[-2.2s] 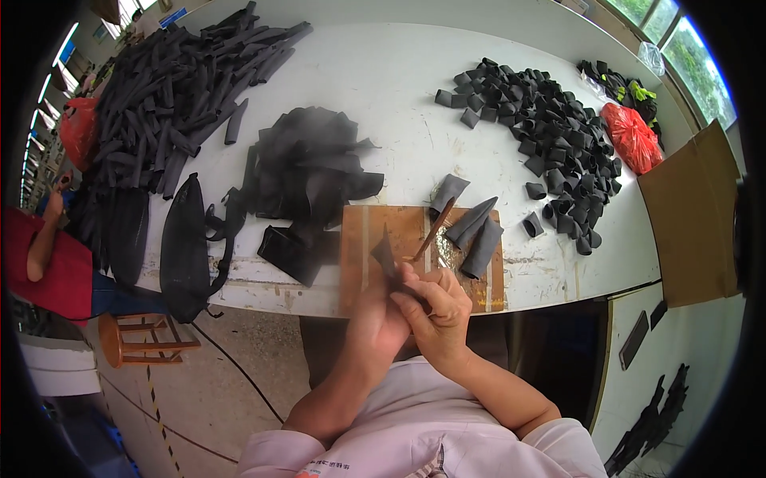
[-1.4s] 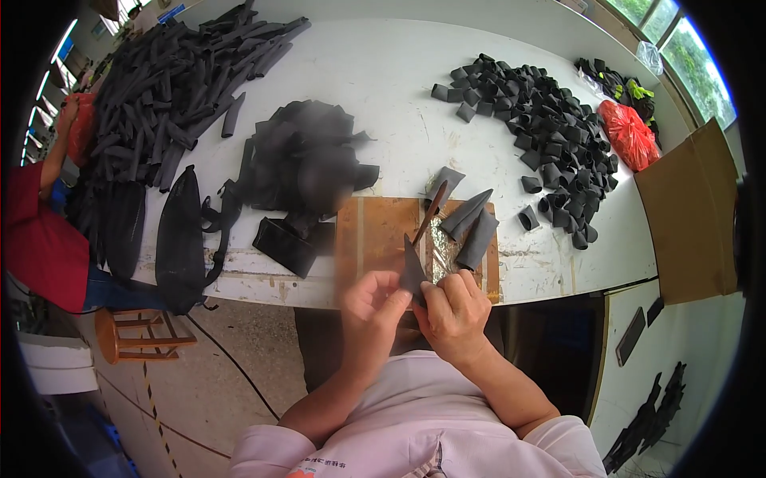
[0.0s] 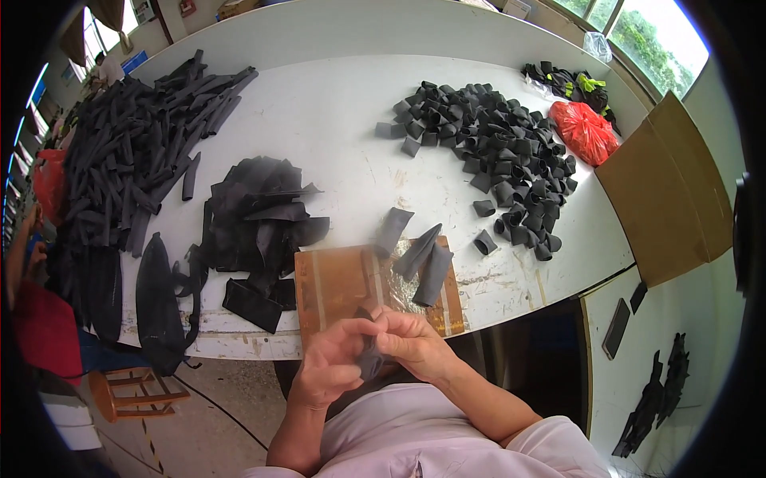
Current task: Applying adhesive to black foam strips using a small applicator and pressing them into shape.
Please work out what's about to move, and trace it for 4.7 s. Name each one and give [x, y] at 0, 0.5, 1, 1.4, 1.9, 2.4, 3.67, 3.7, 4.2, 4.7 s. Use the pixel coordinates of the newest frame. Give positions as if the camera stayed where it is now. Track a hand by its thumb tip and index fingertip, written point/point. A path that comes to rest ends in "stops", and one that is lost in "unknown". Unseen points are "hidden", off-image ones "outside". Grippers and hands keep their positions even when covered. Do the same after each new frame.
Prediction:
black foam sleeve: [369, 349] [377, 306] [346, 295] [361, 264] [380, 271] [365, 259] [440, 232] [443, 235] [462, 247] [462, 247]
pile of small black foam loops: [494, 149] [494, 149] [494, 149] [494, 149] [494, 149] [494, 149] [494, 149] [494, 149] [496, 142] [475, 111]
left hand: [364, 367]/[372, 326] [366, 308]/[354, 301] [343, 288]/[359, 261] [345, 259]/[362, 235] [359, 261]/[352, 239] [374, 263]/[374, 251] [340, 289]/[340, 285] [343, 291]/[342, 287] [349, 297]/[347, 296] [358, 300]/[358, 300]
right hand: [381, 332]/[379, 343] [391, 308]/[398, 314] [373, 255]/[379, 280] [370, 240]/[373, 262] [377, 251]/[376, 268] [374, 285]/[378, 278] [426, 255]/[433, 274] [430, 259]/[438, 275] [489, 228]/[535, 197] [481, 133]/[503, 108]

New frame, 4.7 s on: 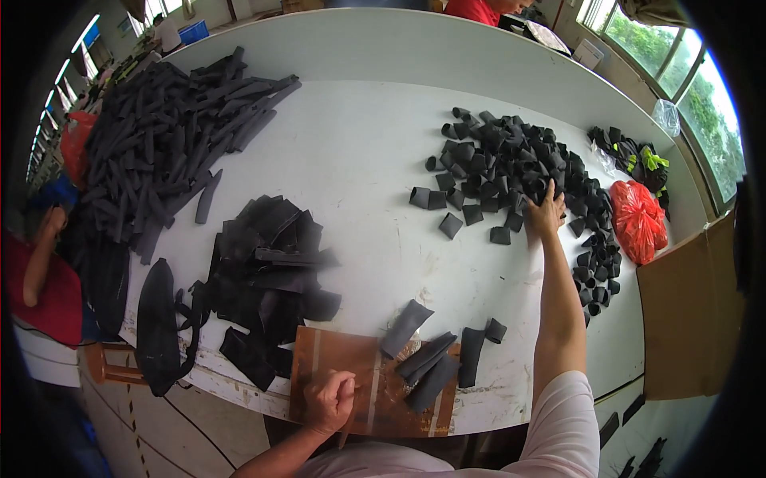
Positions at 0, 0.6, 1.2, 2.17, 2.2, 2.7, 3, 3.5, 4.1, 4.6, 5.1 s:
wooden applicator stick: [343, 435] [324, 430] [380, 418] [434, 375] [435, 375] [371, 401] [371, 399] [383, 393] [390, 416] [383, 417] [381, 401]
black foam sleeve: hidden hidden hidden hidden hidden [314, 423] [336, 463] [349, 463] [328, 440] [324, 440] [335, 458]
left hand: [349, 381]/[349, 380] [347, 380]/[346, 378] [354, 382]/[355, 381] [313, 355]/[296, 342] [299, 336]/[274, 320] [308, 433]/[311, 427] [298, 440]/[322, 435] [317, 451]/[326, 448] [304, 421]/[313, 417] [304, 428]/[314, 423] [317, 451]/[325, 446]
right hand: [524, 203]/[553, 180] [498, 187]/[493, 170] [568, 224]/[590, 221] [465, 368]/[465, 367] [452, 385]/[453, 385] [323, 433]/[325, 421] [343, 454]/[342, 452] [341, 451]/[340, 445] [332, 428]/[335, 426] [326, 430]/[334, 429] [334, 449]/[343, 445]

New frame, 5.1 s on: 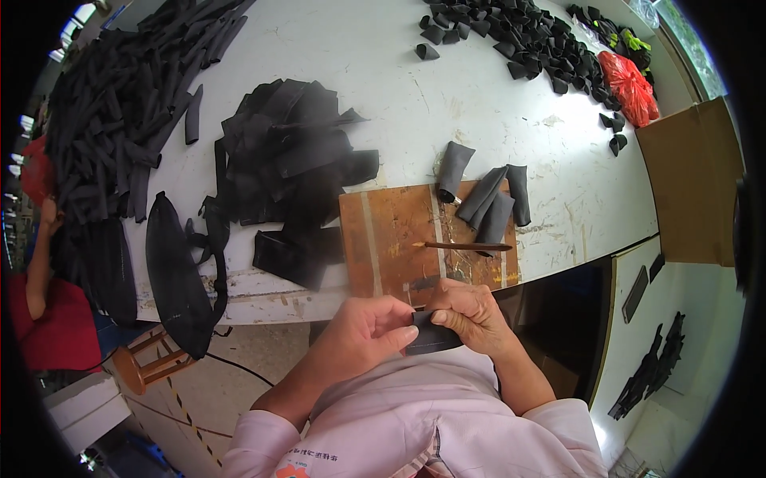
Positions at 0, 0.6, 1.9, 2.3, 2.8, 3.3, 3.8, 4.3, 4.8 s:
wooden applicator stick: [464, 246] [454, 230] [447, 227] [452, 231] [456, 236] [472, 257] hidden hidden hidden
black foam sleeve: [432, 333] [417, 328] [405, 258] [391, 273] [411, 313] [424, 273] [414, 203] [428, 201] [426, 199]
left hand: [411, 331]/[417, 323] [408, 343]/[415, 332] [404, 306]/[406, 304] [400, 324]/[398, 297] [418, 358]/[430, 331] [451, 305]/[450, 292] [410, 211]/[432, 192] [450, 238]/[452, 214] [480, 246]/[478, 226]
right hand: [429, 321]/[433, 317] [427, 338]/[437, 333] [420, 312]/[423, 303] [422, 314]/[423, 315] [441, 321]/[437, 328] [474, 305]/[476, 298] [457, 211]/[451, 233] [473, 211]/[463, 214] [449, 258]/[468, 251]

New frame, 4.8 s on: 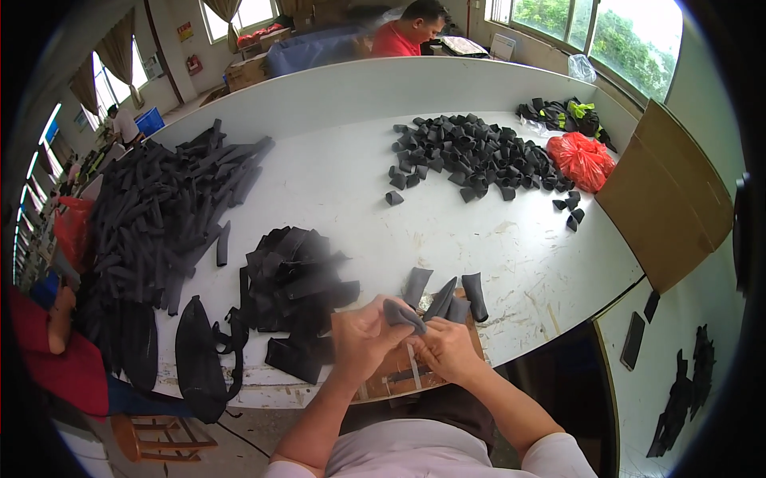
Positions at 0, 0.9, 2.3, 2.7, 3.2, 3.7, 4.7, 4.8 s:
wooden applicator stick: hidden hidden [407, 323] [413, 324] [415, 325] [413, 321] [424, 301] [429, 293]
black foam sleeve: [403, 315] [382, 325] [480, 227] stops
black foam sleeve: [293, 360] [293, 360] [368, 356] [380, 365] [371, 366] [351, 361] stops
left hand: [413, 328]/[409, 315] [361, 318]/[371, 311] [342, 361]/[342, 353] [347, 367]/[351, 364] [353, 372]/[358, 368] [369, 368]/[366, 362] [347, 358]/[340, 354] [346, 364]/[343, 359]
right hand: [408, 348]/[425, 343] [407, 331]/[417, 327] [362, 370]/[370, 366] [388, 371]/[382, 357] [392, 375]/[385, 358] [372, 382]/[376, 363] [365, 351]/[360, 342] [372, 344]/[368, 341]

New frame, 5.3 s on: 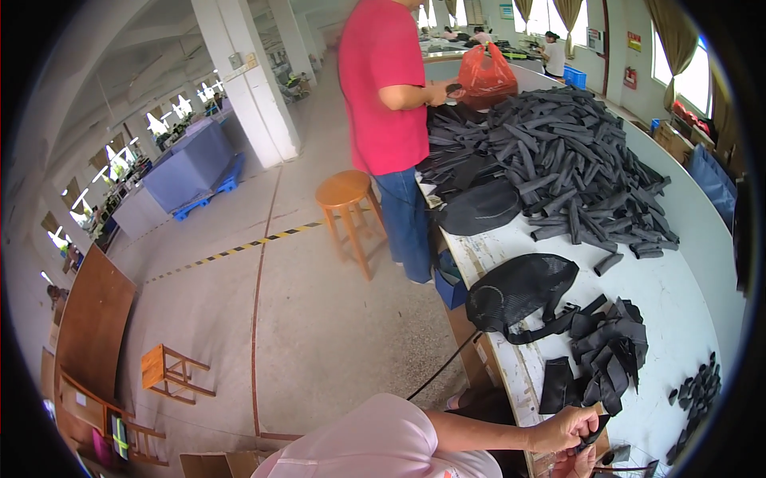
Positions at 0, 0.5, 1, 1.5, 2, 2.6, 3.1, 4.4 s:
wooden applicator stick: [625, 468] [620, 457] [660, 460] hidden hidden hidden hidden [600, 467]
black foam sleeve: [591, 433] [554, 462] outside [598, 443] [589, 447] [591, 446] [588, 461] [659, 438]
left hand: [577, 438]/[590, 427] [580, 454]/[591, 452] unknown
right hand: [586, 447]/[584, 433] [580, 469]/[583, 471] unknown

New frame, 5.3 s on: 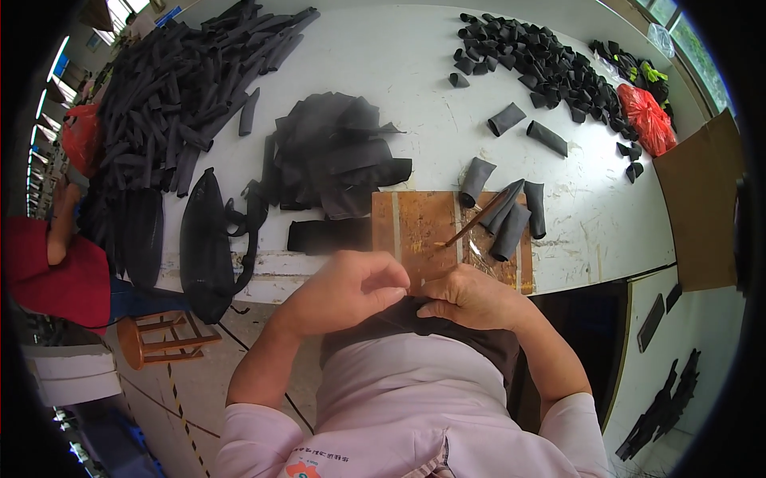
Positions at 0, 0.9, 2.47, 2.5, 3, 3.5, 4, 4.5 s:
black foam sleeve: [409, 315] [394, 249] [439, 276] [441, 276] [471, 194] [466, 223] [476, 211] [470, 208]
left hand: [400, 295]/[402, 288] [401, 272]/[399, 271] [431, 273]/[425, 257] [431, 275]/[424, 256] [452, 190]/[480, 157] [457, 210]/[462, 180] [470, 201]/[470, 199] [498, 225]/[496, 204]
right hand: [424, 312]/[429, 302] [416, 282]/[419, 272] [454, 277]/[458, 282] [457, 275]/[460, 282] [502, 178]/[499, 201] [477, 200]/[476, 220] [482, 221]/[486, 199] [471, 235]/[476, 232]

